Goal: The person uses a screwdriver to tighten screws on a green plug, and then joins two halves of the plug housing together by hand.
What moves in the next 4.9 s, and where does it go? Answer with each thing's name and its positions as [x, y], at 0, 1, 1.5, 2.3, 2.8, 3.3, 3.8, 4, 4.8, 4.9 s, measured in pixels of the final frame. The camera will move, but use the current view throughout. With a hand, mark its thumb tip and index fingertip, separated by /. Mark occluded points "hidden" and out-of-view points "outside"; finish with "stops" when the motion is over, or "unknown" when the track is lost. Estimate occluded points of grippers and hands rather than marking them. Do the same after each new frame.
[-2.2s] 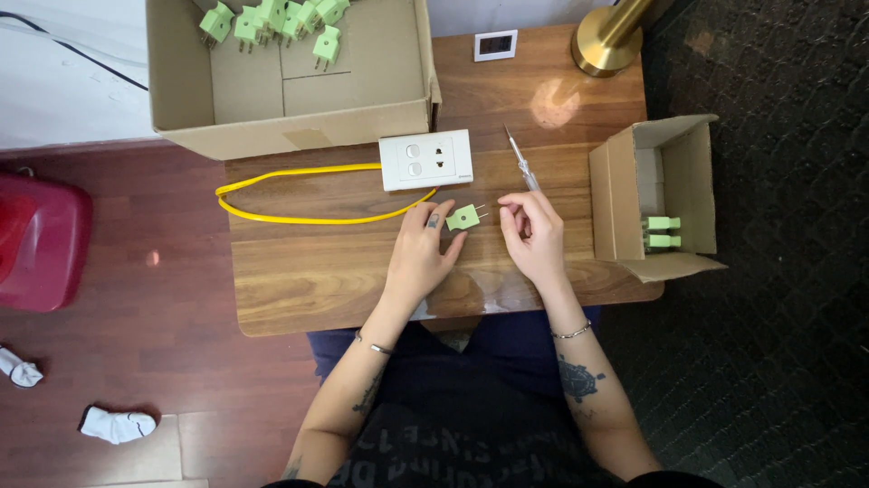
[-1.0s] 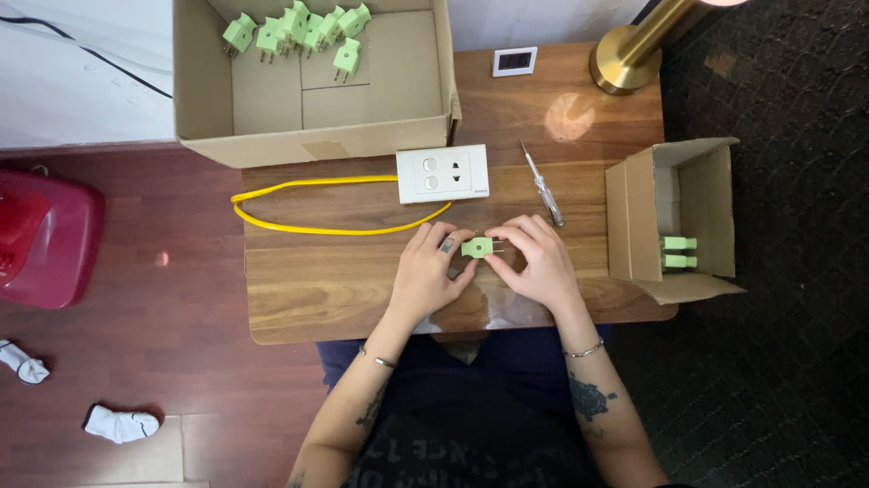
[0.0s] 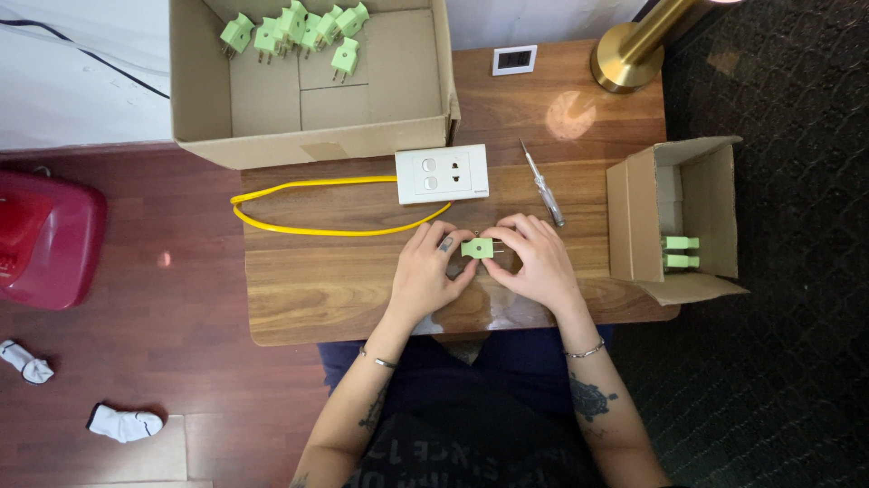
green plug cover half: [478, 248] [498, 217] [491, 220] [489, 225] [491, 224] [499, 211] stops
right hand: [485, 261]/[484, 236] [502, 232]/[509, 208] [507, 230]/[499, 216] [504, 229]/[492, 223] [502, 227]/[494, 221] [511, 222]/[501, 212] [506, 228]/[501, 217] [498, 237]/[496, 235] stops

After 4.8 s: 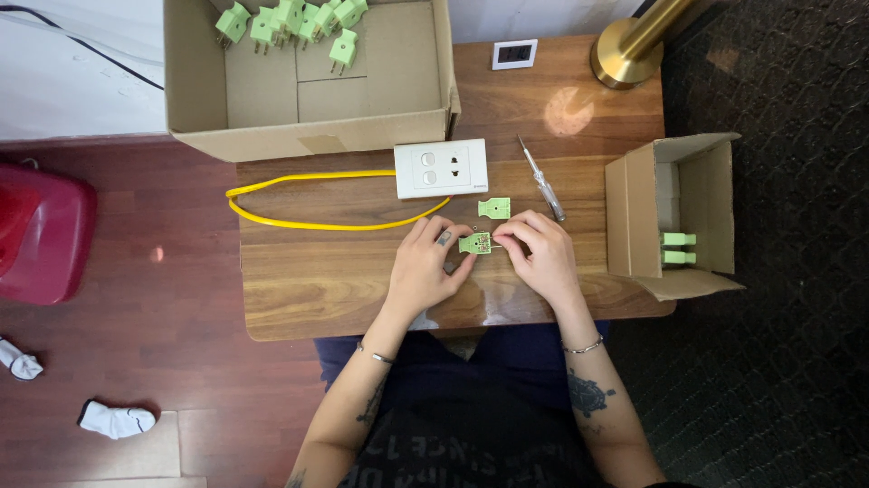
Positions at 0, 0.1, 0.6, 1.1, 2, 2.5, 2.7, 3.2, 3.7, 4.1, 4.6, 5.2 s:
metal plug prong: [492, 237] [492, 236] [496, 221] stops
left hand: [470, 257]/[471, 235] [470, 257]/[471, 236] [472, 257]/[470, 236] [472, 258]/[470, 236] [472, 257]/[471, 236] [472, 256]/[471, 236] [472, 257]/[471, 235] [472, 258]/[472, 236] [472, 258]/[471, 237] [471, 259]/[472, 237] [435, 228]/[446, 218] [446, 229]/[446, 226]
right hand: [496, 236]/[497, 238] [498, 234]/[498, 236] [505, 225]/[506, 226] [505, 227]/[504, 225] [497, 248]/[499, 248] [497, 248]/[499, 247] [497, 248]/[500, 247] [504, 233]/[504, 234] [500, 236]/[498, 230] [483, 253]/[486, 234] stops

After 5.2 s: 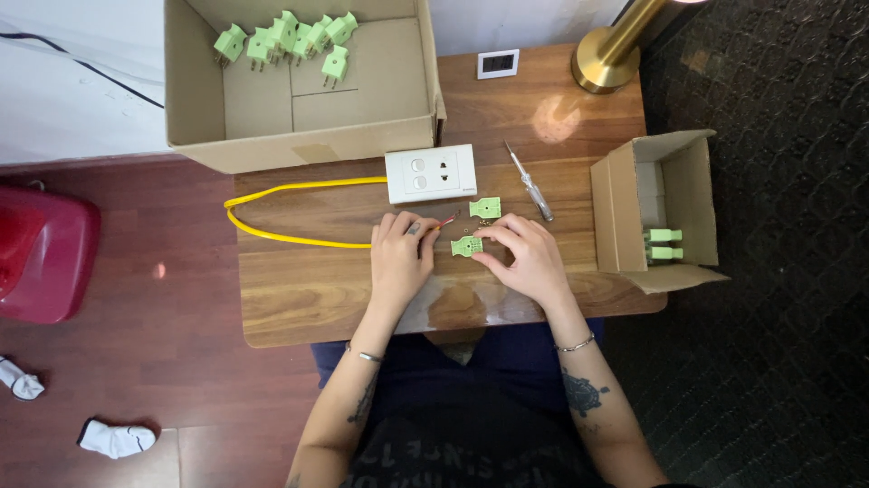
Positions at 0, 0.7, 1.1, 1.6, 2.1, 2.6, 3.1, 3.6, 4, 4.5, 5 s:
left hand: [436, 231]/[436, 228] [450, 250]/[451, 248] stops
right hand: [474, 255]/[476, 238] [473, 253]/[475, 236] [473, 251]/[476, 235] [474, 251]/[476, 235] [472, 251]/[475, 233] [471, 252]/[476, 233] [474, 251]/[475, 232] [491, 232]/[488, 229] [493, 230]/[491, 230] [493, 238]/[492, 236] [484, 242]/[485, 246]

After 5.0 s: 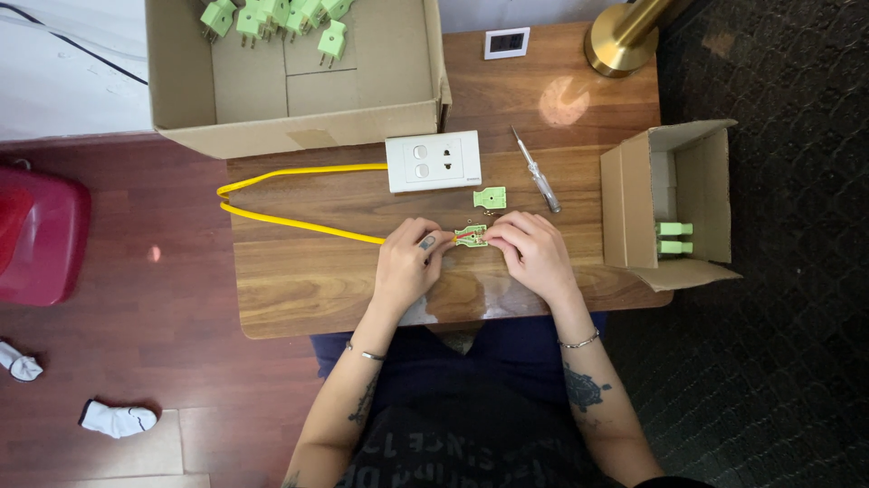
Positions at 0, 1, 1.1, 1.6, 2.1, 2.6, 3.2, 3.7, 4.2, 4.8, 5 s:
metal plug prong: [490, 213] [490, 213] [490, 213] [491, 214] [485, 229] stops
right hand: [489, 235]/[490, 240] [494, 232]/[490, 230] [498, 224]/[497, 223] [503, 218]/[502, 217] [495, 225]/[494, 228] [499, 228]/[488, 232] [506, 232]/[489, 236] [507, 233]/[487, 235] [507, 233]/[489, 237] [490, 235]/[486, 233] [488, 232]/[487, 229]

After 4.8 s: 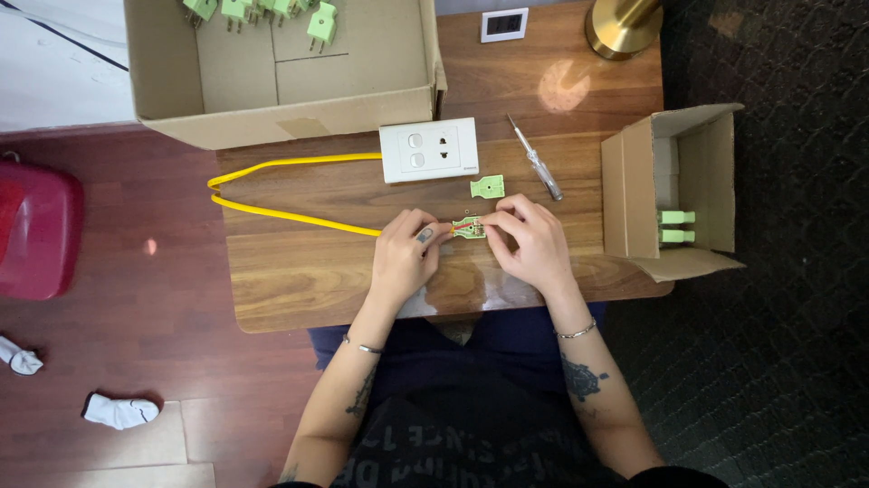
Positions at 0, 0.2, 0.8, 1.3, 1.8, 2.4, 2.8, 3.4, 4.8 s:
green plug cover half: [487, 187] [487, 187] [487, 187] [487, 187] [486, 189] [490, 194] [497, 193] [497, 191] [469, 228]
right hand: [487, 226]/[483, 224] [486, 223]/[485, 220] [480, 226]/[482, 222] [484, 226]/[484, 220] [500, 205]/[491, 184] [504, 206]/[498, 193] [511, 201]/[505, 185] [497, 202]/[508, 182] [471, 237]/[472, 216]

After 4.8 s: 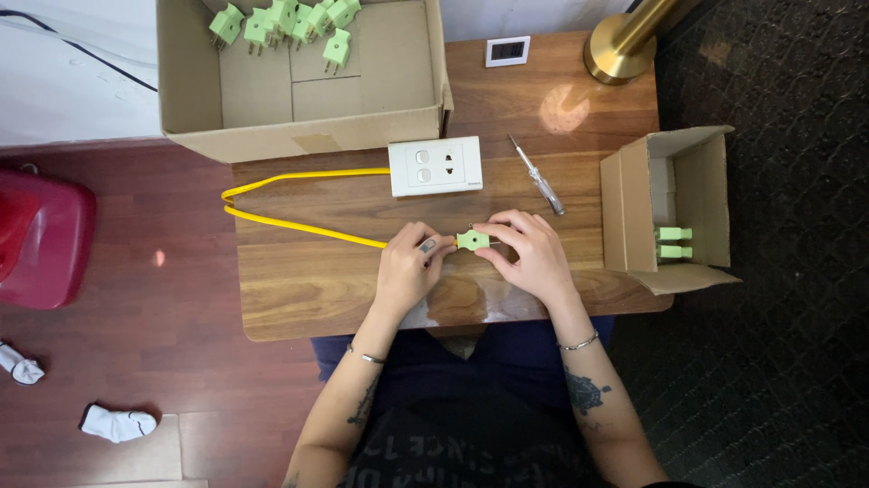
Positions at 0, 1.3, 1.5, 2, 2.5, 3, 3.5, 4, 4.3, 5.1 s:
left hand: [452, 243]/[448, 247] [470, 251]/[470, 245] [469, 248]/[467, 252] [468, 249]/[463, 256] [468, 252]/[466, 256] [453, 235]/[466, 235] [450, 234]/[451, 231] [453, 232]/[452, 231] [448, 230]/[446, 227] [473, 249]/[469, 245]
right hand: [475, 249]/[476, 229] [485, 247]/[484, 241] [485, 251]/[487, 248] [482, 251]/[488, 250] [479, 251]/[481, 234] stops

